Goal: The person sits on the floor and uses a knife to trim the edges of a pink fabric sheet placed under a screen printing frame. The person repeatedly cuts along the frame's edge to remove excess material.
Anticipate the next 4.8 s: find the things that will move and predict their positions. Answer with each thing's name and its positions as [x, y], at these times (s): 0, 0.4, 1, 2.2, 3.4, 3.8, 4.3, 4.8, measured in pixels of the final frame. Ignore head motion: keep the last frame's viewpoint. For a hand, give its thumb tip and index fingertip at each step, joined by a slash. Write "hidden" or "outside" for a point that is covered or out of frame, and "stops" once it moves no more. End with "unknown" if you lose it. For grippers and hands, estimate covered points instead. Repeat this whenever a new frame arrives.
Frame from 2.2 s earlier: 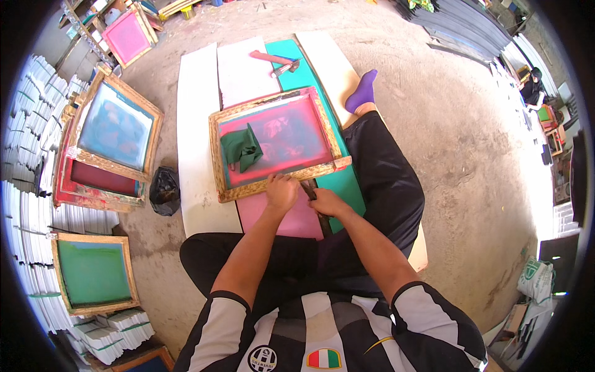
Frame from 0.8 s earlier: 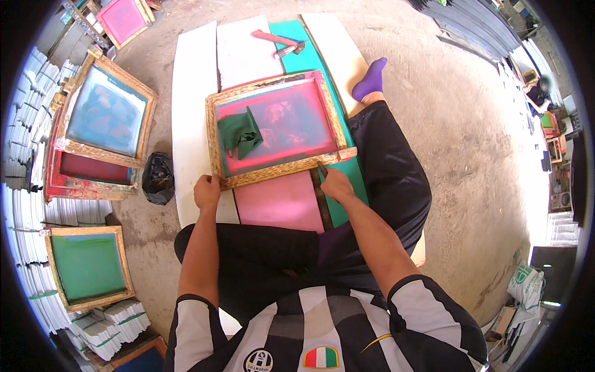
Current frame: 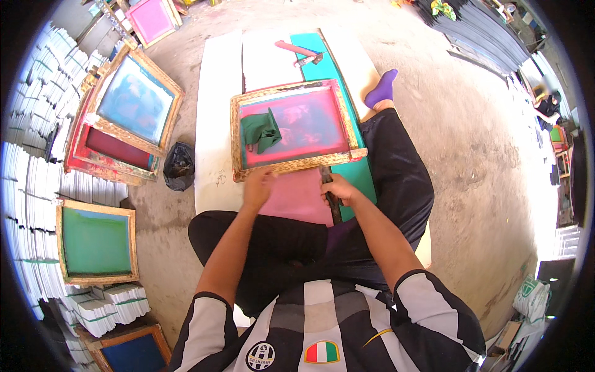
black pliers: [328, 183] [315, 196] [334, 181] [332, 179] [302, 196] [292, 196] [315, 176] [347, 145]
left hand: [274, 174]/[271, 170] [302, 178]/[300, 176] [256, 162]/[253, 167] [235, 166]/[232, 170] [290, 176]/[286, 177] [231, 173]/[228, 174] [241, 181]/[223, 172] [264, 186]/[261, 172]
right hand: [321, 190]/[322, 186] [310, 203]/[311, 201] [328, 185]/[328, 184] [327, 184]/[327, 185] [295, 199]/[292, 199] [285, 196]/[283, 194] [308, 181]/[308, 176] [343, 150]/[348, 147]

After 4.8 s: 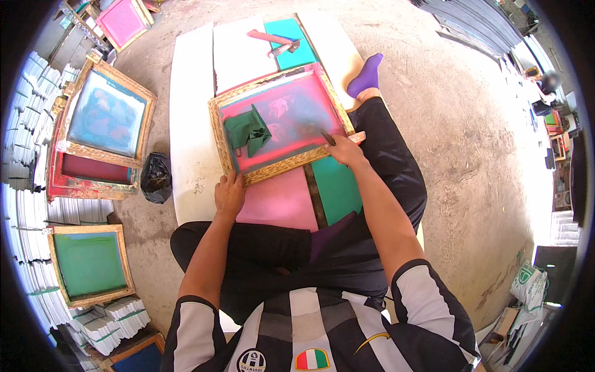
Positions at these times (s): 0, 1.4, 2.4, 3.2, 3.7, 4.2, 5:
black pliers: [330, 140] [327, 174] [325, 173] [308, 196] [305, 195] [329, 177] [328, 170]
left hand: [244, 190]/[240, 176] [241, 190]/[237, 177] [241, 190]/[236, 177] [291, 183]/[290, 179] [285, 178]/[284, 178] [209, 177]/[206, 178] [210, 177]/[206, 183]
right hand: [326, 146]/[331, 141] [329, 184]/[331, 183] [328, 182]/[330, 178] [306, 206]/[303, 202] [303, 199]/[297, 191] [327, 185]/[328, 184] [330, 180]/[334, 176]

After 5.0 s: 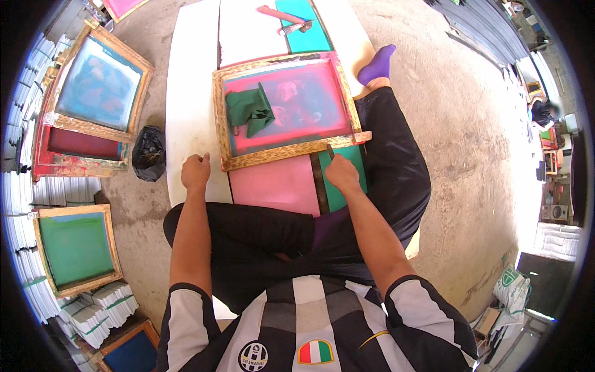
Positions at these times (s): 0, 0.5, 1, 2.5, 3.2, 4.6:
black pliers: [332, 155] [331, 160] [310, 172] [330, 153] [326, 164] [325, 159]
left hand: [208, 155]/[202, 161] [221, 150]/[216, 157] [281, 165]/[277, 160] [202, 149]/[197, 155] [223, 149]/[218, 150] [200, 152]/[195, 161]
right hand: [334, 166]/[337, 162] [329, 168]/[330, 166] [305, 181]/[304, 176] [330, 165]/[332, 168] [320, 169]/[317, 165] [324, 169]/[325, 167]

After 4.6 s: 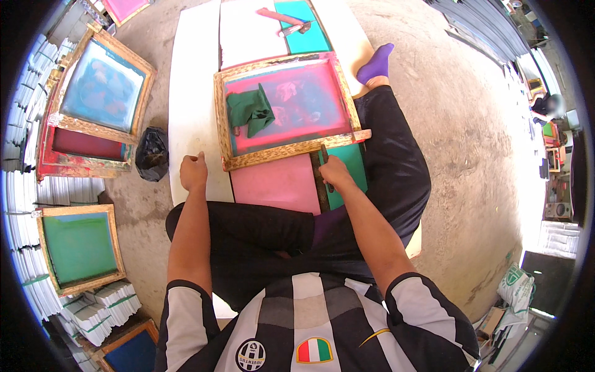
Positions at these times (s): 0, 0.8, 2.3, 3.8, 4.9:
black pliers: [325, 158] [327, 162] [321, 159] [292, 186] [324, 162]
left hand: [202, 153]/[197, 161] [217, 147]/[215, 155] [201, 157]/[198, 162] [278, 169]/[274, 165] [210, 152]/[208, 157]
right hand: [325, 169]/[326, 167] [321, 168]/[320, 166] [316, 168]/[322, 166] [288, 194]/[286, 192] [324, 170]/[326, 170]

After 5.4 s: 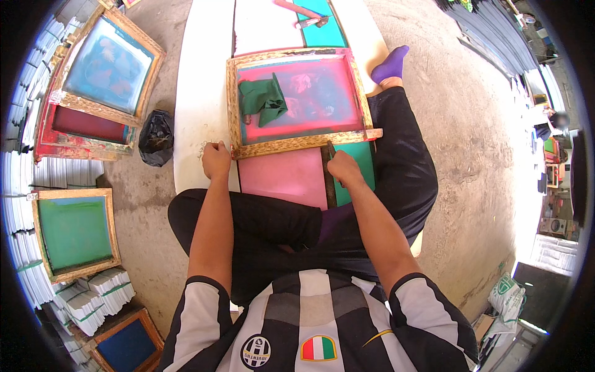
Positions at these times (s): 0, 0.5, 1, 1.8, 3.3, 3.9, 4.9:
black pliers: [332, 153] [332, 154] [313, 169] [328, 158] [320, 162] [305, 179] [328, 156]
left hand: [221, 142]/[217, 147] [224, 139]/[224, 146] [267, 155]/[264, 147] [257, 151]/[250, 153] [260, 150]/[256, 145] [282, 163]/[280, 163] [274, 155]/[269, 156]
right hand: [333, 163]/[335, 164] [334, 162]/[336, 158] [310, 177]/[308, 174] [328, 168]/[329, 162] [317, 171]/[313, 167] [304, 187]/[300, 178] [328, 165]/[329, 169]

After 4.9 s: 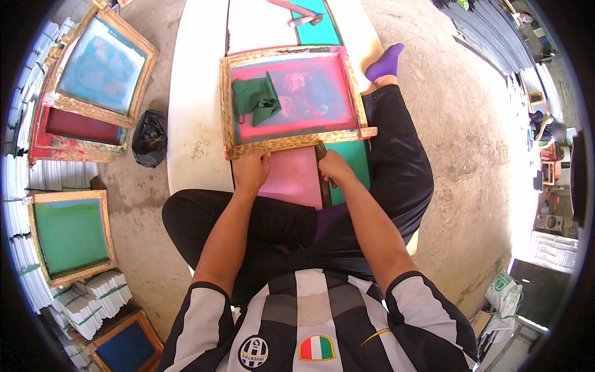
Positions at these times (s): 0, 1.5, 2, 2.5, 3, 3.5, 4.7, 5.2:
black pliers: [323, 155] [301, 171] [295, 173] [295, 180] [323, 157] [321, 154] [298, 173] [290, 179]
left hand: [268, 155]/[264, 156] [195, 142]/[194, 149] [278, 153]/[274, 151] [265, 146]/[262, 148] [205, 142]/[200, 145] [207, 144]/[202, 147] [271, 158]/[270, 151] [274, 162]/[273, 159]
right hand: [323, 164]/[323, 168] [296, 179]/[292, 175] [290, 182]/[285, 177] [288, 181]/[283, 179] [321, 166]/[322, 165] [321, 164]/[323, 165] [295, 179]/[293, 177] [288, 191]/[280, 179]

